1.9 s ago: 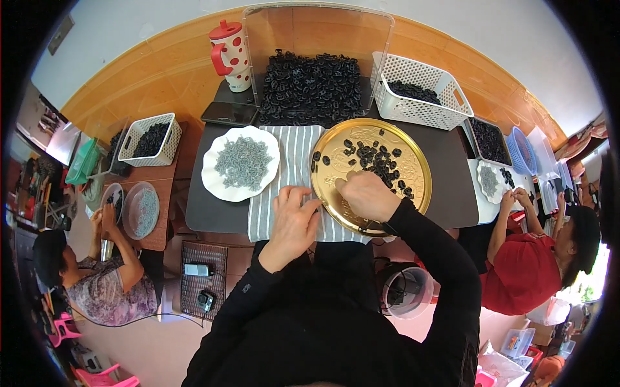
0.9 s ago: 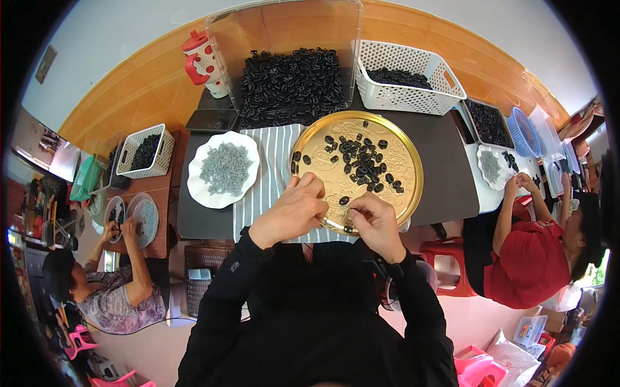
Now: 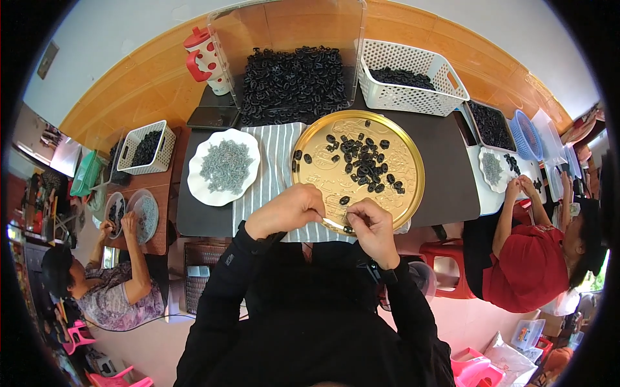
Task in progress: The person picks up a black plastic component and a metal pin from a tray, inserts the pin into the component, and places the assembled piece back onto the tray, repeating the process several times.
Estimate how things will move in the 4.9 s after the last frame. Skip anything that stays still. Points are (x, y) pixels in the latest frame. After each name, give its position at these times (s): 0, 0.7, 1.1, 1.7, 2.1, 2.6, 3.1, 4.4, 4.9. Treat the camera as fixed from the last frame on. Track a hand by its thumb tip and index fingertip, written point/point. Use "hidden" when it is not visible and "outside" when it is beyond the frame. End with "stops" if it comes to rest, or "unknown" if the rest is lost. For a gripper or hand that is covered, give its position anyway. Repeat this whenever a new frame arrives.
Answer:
small black plastic insert: (347, 217) (341, 218) (332, 219) (335, 221) (330, 221) (327, 224) (326, 223) (321, 223) (322, 227)
small metal spring pin: (321, 217) (334, 219) (327, 221) hidden hidden hidden hidden hidden hidden
left hand: (319, 222)/(320, 219) (325, 218)/(326, 214) (322, 223)/(328, 218) (321, 220)/(328, 216) (318, 220)/(326, 204) (321, 228)/(327, 210) (325, 229)/(330, 206) (314, 224)/(312, 204) (315, 228)/(318, 211)
right hand: (350, 216)/(349, 212) (346, 219)/(344, 212) (337, 221)/(336, 215) (341, 221)/(341, 216) (336, 222)/(336, 216) (333, 226)/(332, 221) (333, 225)/(333, 222) (362, 207)/(356, 198) (357, 213)/(358, 209)

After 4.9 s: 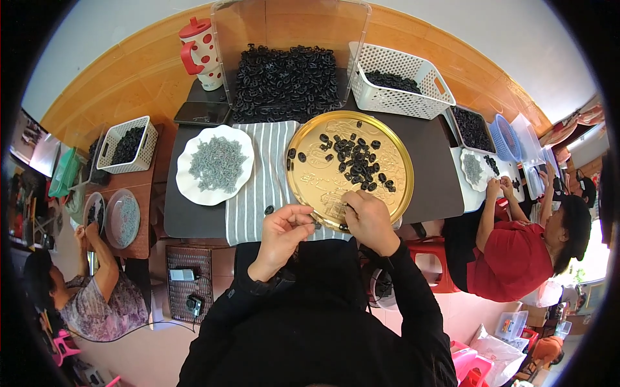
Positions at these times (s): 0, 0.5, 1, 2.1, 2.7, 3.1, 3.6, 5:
small black plastic insert: (317, 225) (322, 229) (328, 238) (325, 232) (324, 233) (324, 233) (325, 233) hidden
black oval plastic shell: (342, 202) (344, 205) (332, 220) (326, 225) (327, 228) (325, 228) (327, 227) hidden
left hand: (310, 226)/(312, 209) (315, 230)/(319, 213) (320, 237)/(327, 214) (319, 233)/(323, 216) (320, 236)/(323, 220) (318, 234)/(320, 220) (319, 234)/(322, 221) (310, 235)/(315, 225)
right hand: (350, 211)/(351, 207) (347, 211)/(343, 203) (338, 222)/(331, 214) (328, 236)/(325, 217) (328, 237)/(326, 218) (333, 231)/(325, 218) (328, 237)/(325, 219) (406, 102)/(403, 89)

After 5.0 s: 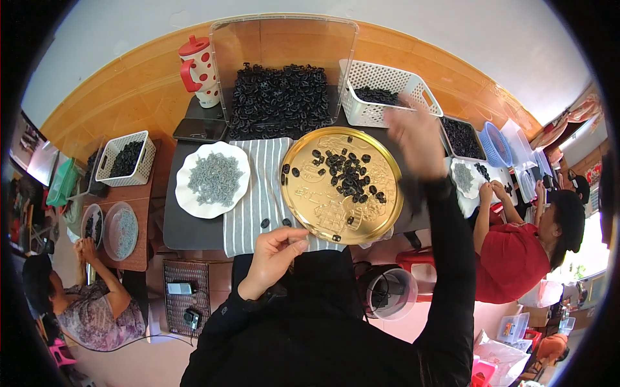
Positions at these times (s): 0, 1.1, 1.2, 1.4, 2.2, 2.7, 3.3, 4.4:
small black plastic insert: (350, 221) (350, 221) (350, 221) (350, 221) (350, 221) (348, 222) (346, 222) (332, 223)
left hand: (304, 246)/(309, 236) (303, 221)/(303, 216) (309, 221)/(309, 215) (315, 220)/(315, 216) (306, 213)/(306, 208) (331, 228)/(330, 225) (335, 228)/(335, 224) (327, 226)/(333, 215)
right hand: (392, 117)/(389, 104) (343, 177)/(341, 173) (344, 184)/(341, 180) (352, 216)/(349, 211) (356, 222)/(355, 216) (353, 223)/(352, 218) (350, 224)/(350, 219) (338, 226)/(336, 218)

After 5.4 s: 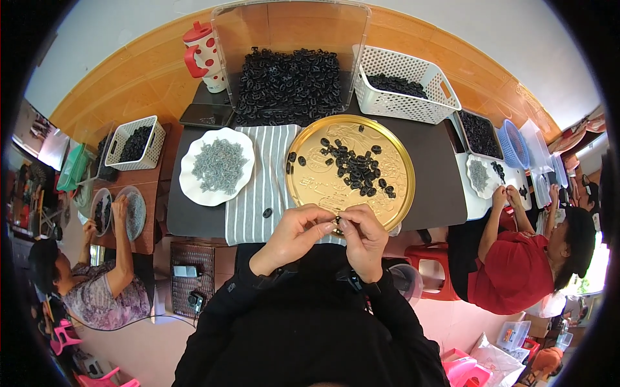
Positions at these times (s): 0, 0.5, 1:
small black plastic insert: (337, 220) (333, 224) (350, 215)
left hand: (329, 228)/(334, 217) (329, 231)/(331, 227) (268, 217)/(265, 204)

